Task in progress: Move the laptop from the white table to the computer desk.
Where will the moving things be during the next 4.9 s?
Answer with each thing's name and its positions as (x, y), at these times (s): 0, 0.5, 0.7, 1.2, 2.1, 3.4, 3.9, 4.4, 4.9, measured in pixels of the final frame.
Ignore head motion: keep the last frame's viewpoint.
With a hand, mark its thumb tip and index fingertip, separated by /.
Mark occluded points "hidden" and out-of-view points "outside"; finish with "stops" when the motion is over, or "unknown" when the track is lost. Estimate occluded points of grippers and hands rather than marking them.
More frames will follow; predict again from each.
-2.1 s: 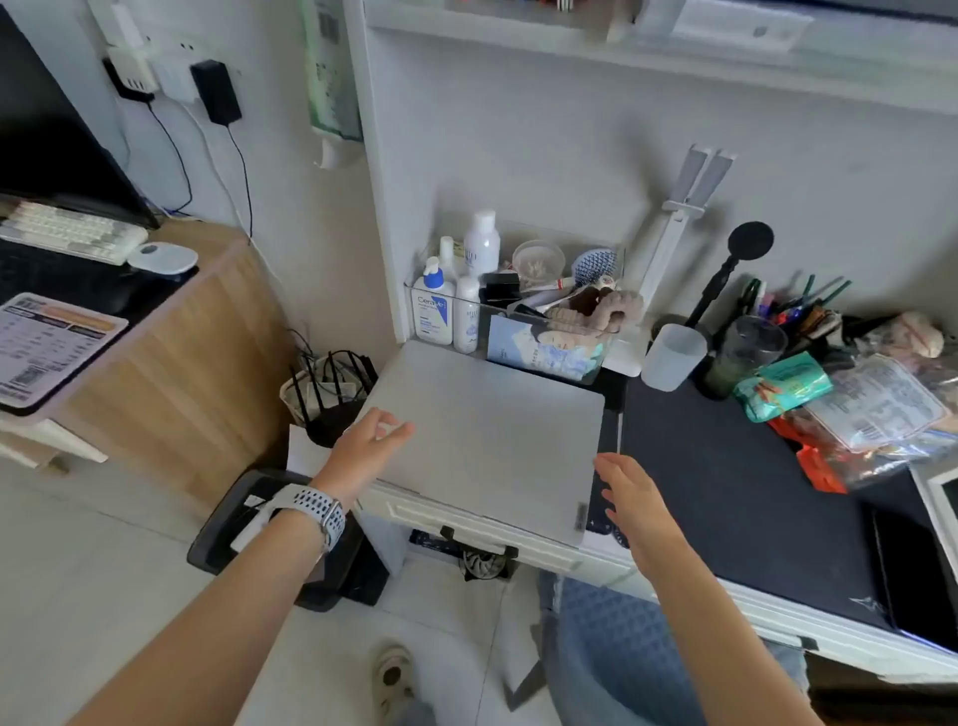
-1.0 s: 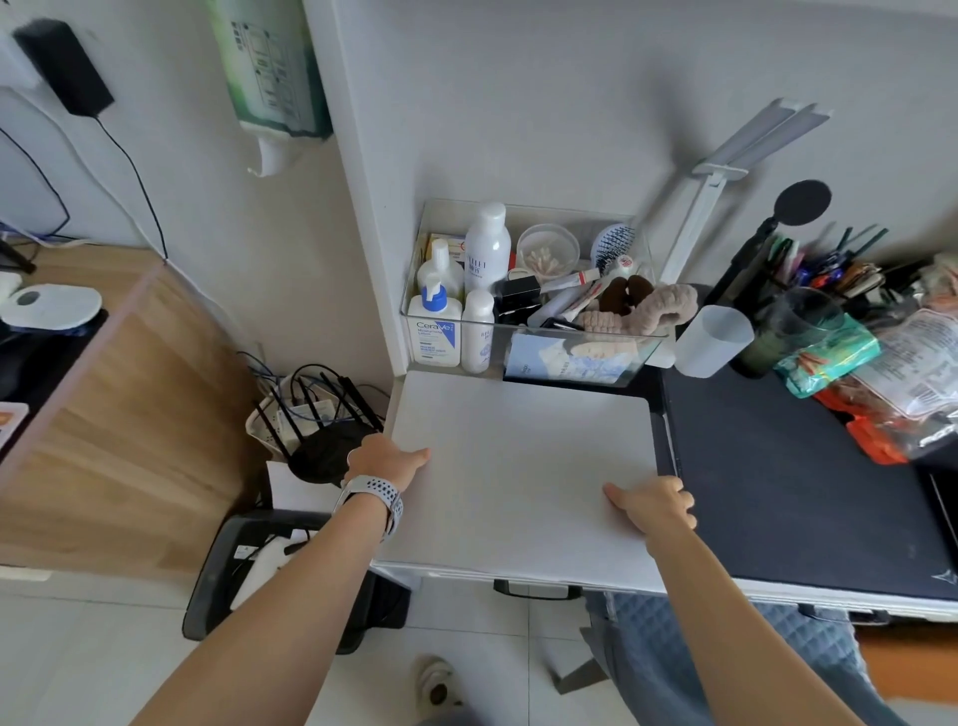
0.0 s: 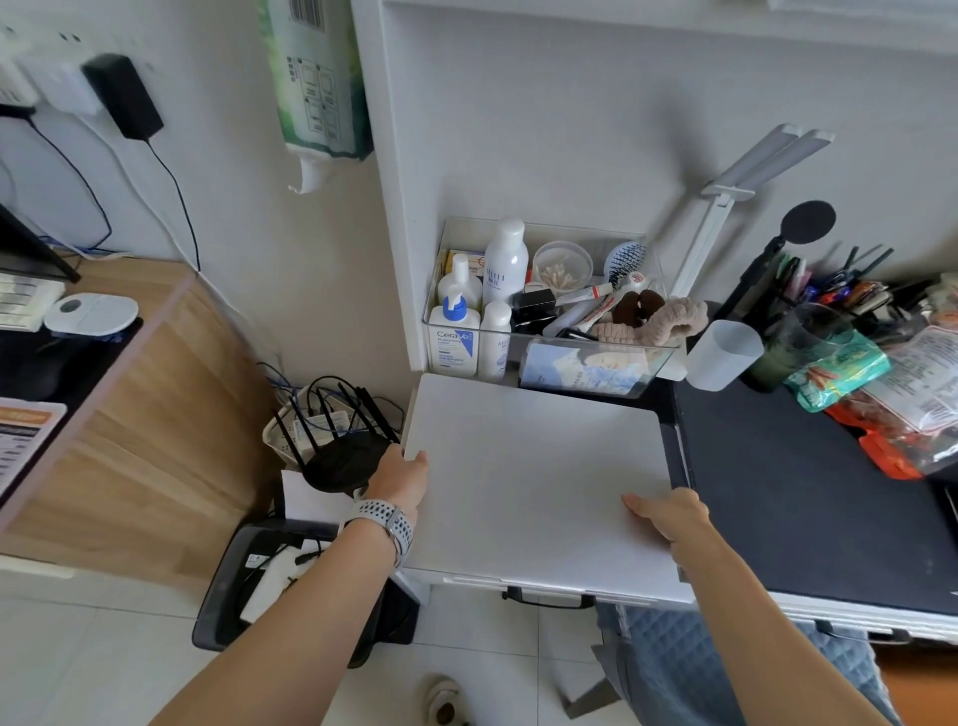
silver laptop: (536, 479) (570, 477) (595, 472) (596, 463) outside outside outside outside outside
left hand: (420, 452)/(405, 456) (419, 442)/(426, 452) (421, 447)/(417, 454) (280, 508)/(290, 502) unknown
right hand: (620, 494)/(662, 507) (684, 492)/(690, 487) (735, 475)/(735, 470) (812, 441)/(799, 419) outside outside outside outside outside

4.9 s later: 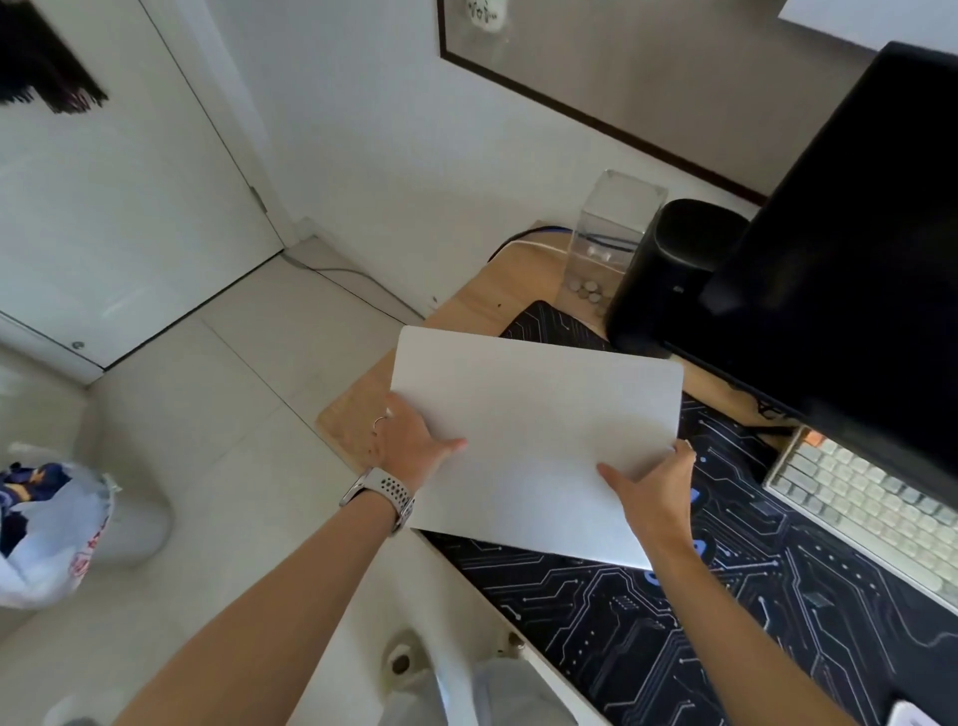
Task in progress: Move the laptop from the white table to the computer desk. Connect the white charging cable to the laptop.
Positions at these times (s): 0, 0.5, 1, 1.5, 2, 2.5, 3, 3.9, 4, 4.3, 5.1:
left hand: (470, 443)/(398, 402) (464, 446)/(386, 403) (465, 419)/(417, 357) (430, 400)/(389, 347) (381, 425)/(343, 368) (388, 452)/(353, 398) (404, 488)/(371, 444) (282, 377)/(268, 351) (289, 362)/(275, 340) (330, 319)/(322, 302) (365, 258)/(361, 252)
right hand: (598, 468)/(668, 438) (594, 467)/(663, 436) (567, 454)/(632, 404) (538, 432)/(602, 380) (501, 456)/(564, 407) (509, 486)/(573, 436) (542, 526)/(605, 473) (407, 391)/(453, 342) (408, 374)/(453, 325) (437, 323)/(472, 283) (467, 260)/(470, 257)

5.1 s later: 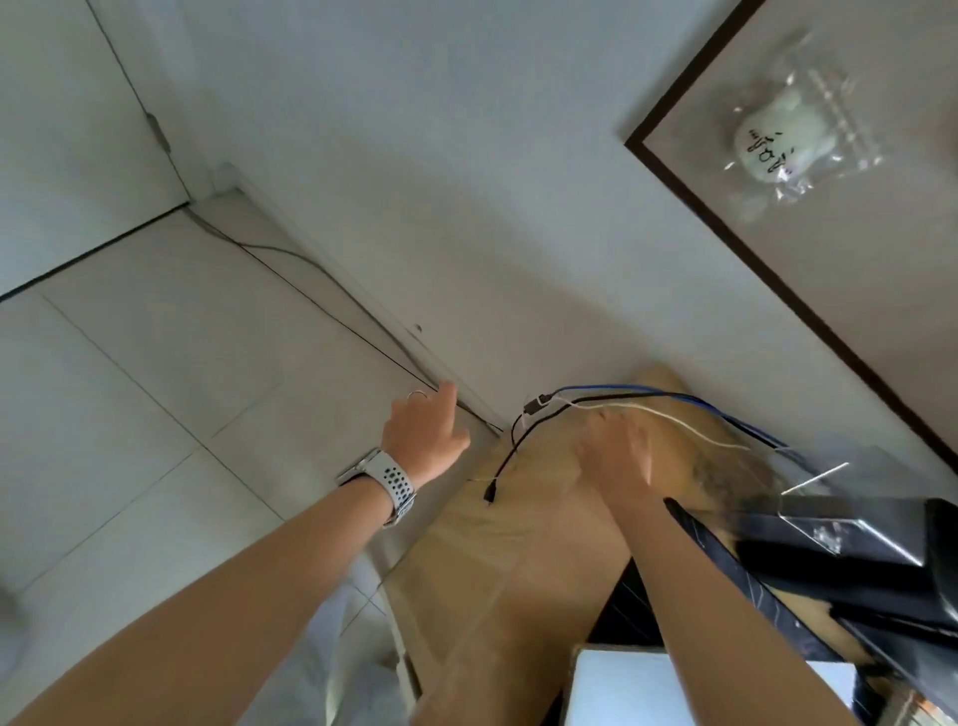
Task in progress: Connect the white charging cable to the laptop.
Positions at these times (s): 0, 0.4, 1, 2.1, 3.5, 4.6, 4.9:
silver laptop: (659, 695) (659, 695) (659, 695) (659, 695) (676, 718) (667, 711) (665, 702)
white charging cable: (647, 409) (638, 411) (592, 356) (601, 548) (611, 555) (618, 541) (616, 536)
left hand: (455, 422)/(447, 408) (429, 422)/(423, 409) (497, 376)/(488, 336) (493, 639)/(504, 652) (531, 673)/(539, 707) (544, 668)/(551, 694) (562, 667)/(542, 682)
right hand: (591, 436)/(585, 420) (571, 401)/(565, 393) (616, 352)/(604, 351) (634, 567)/(641, 531) (570, 660)/(559, 636) (570, 655)/(568, 656) (567, 658)/(567, 667)

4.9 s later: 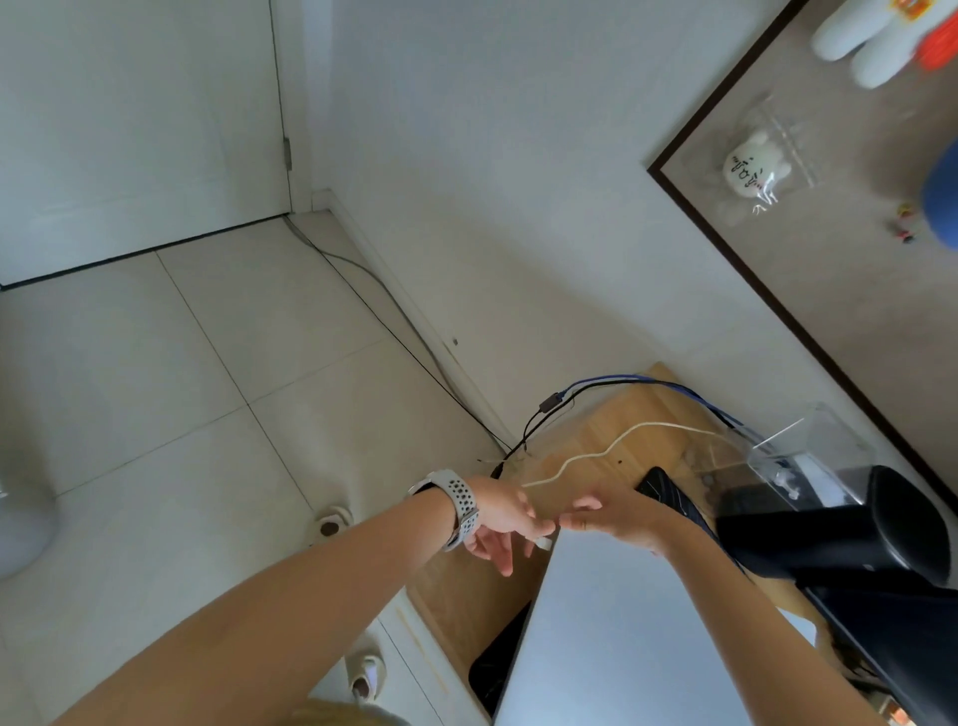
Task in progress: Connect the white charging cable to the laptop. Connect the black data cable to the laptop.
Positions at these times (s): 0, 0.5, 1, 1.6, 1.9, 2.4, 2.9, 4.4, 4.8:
black data cable: (611, 383) (611, 383) (586, 372) (593, 312) (618, 313) (623, 307) (606, 342) (643, 453) (594, 451)
left hand: (548, 524)/(529, 545) (464, 302)/(458, 317) (438, 301)/(429, 311) (499, 333)/(489, 342) (515, 370)/(515, 384) (515, 345)/(512, 358) (492, 352)/(497, 354) (547, 523)/(550, 522) (545, 544)/(550, 536)
right hand: (554, 515)/(553, 528) (562, 379)/(561, 379) (572, 372)/(568, 364) (630, 317)/(617, 309) (659, 316)/(646, 307) (631, 341)/(626, 327) (609, 397)/(603, 380) (559, 567)/(554, 548) (548, 579)/(539, 564)

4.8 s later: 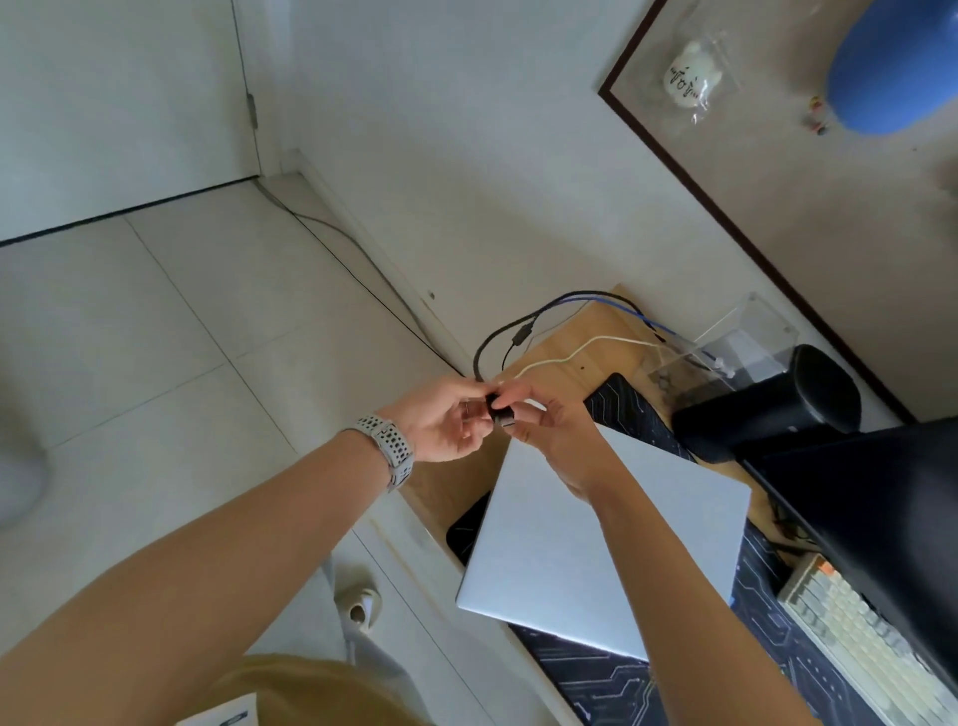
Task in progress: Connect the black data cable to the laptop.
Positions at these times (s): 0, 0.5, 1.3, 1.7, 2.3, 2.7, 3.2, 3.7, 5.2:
silver laptop: (599, 539) (609, 536) (611, 540) (610, 539) (611, 542) (611, 542) (615, 543) (617, 545) (623, 544)
black data cable: (542, 308) (501, 319) (500, 326) (504, 328) (506, 327) (506, 331) stops
left hand: (504, 398)/(510, 400) (474, 420)/(467, 408) (483, 429)/(475, 413) (484, 431)/(477, 410) (486, 429)/(479, 412) (486, 432)/(476, 418) (490, 429)/(477, 421) (490, 432)/(483, 413) (501, 435)/(497, 428)
right hand: (507, 427)/(498, 411) (534, 417)/(529, 389) (532, 411)/(530, 396) (532, 413)/(529, 397) stops

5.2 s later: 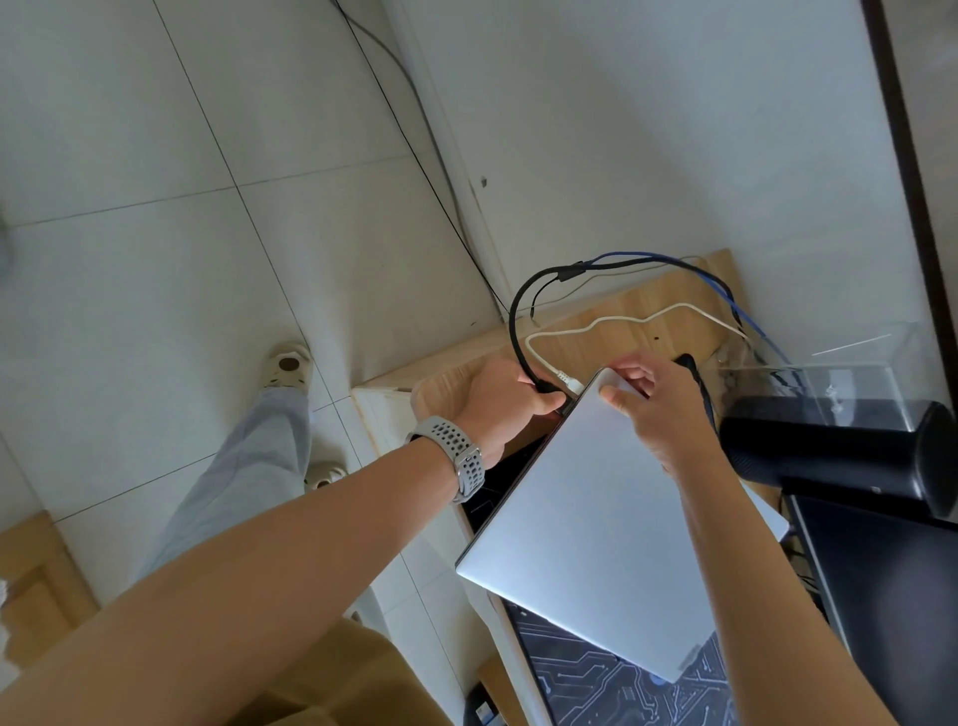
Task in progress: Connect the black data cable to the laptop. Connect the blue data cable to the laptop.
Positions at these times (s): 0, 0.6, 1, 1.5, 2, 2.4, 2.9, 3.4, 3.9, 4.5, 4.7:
blue cable with grey adapter: (641, 253) (641, 253) (641, 253) (641, 253) (641, 253) (641, 253) (626, 249) (626, 228) (679, 188) (681, 199) (674, 251)
left hand: (559, 401)/(553, 388) (557, 401)/(550, 399) (558, 371)/(542, 413) (561, 378)/(547, 413) (515, 271)/(509, 303) (525, 203)/(511, 225) (548, 132)/(540, 152) (540, 171)/(537, 180) (538, 165)/(523, 146) (534, 202)/(551, 215) (526, 276)/(541, 281)
right hand: (601, 388)/(601, 372) (598, 387)/(601, 370) (602, 389)/(603, 372) (600, 387)/(603, 370) (638, 349)/(638, 327) (680, 260)/(676, 244) (637, 231)/(639, 234) (648, 224)/(635, 228) (714, 197)/(699, 184) (693, 240)/(681, 222) (611, 324)/(590, 322)

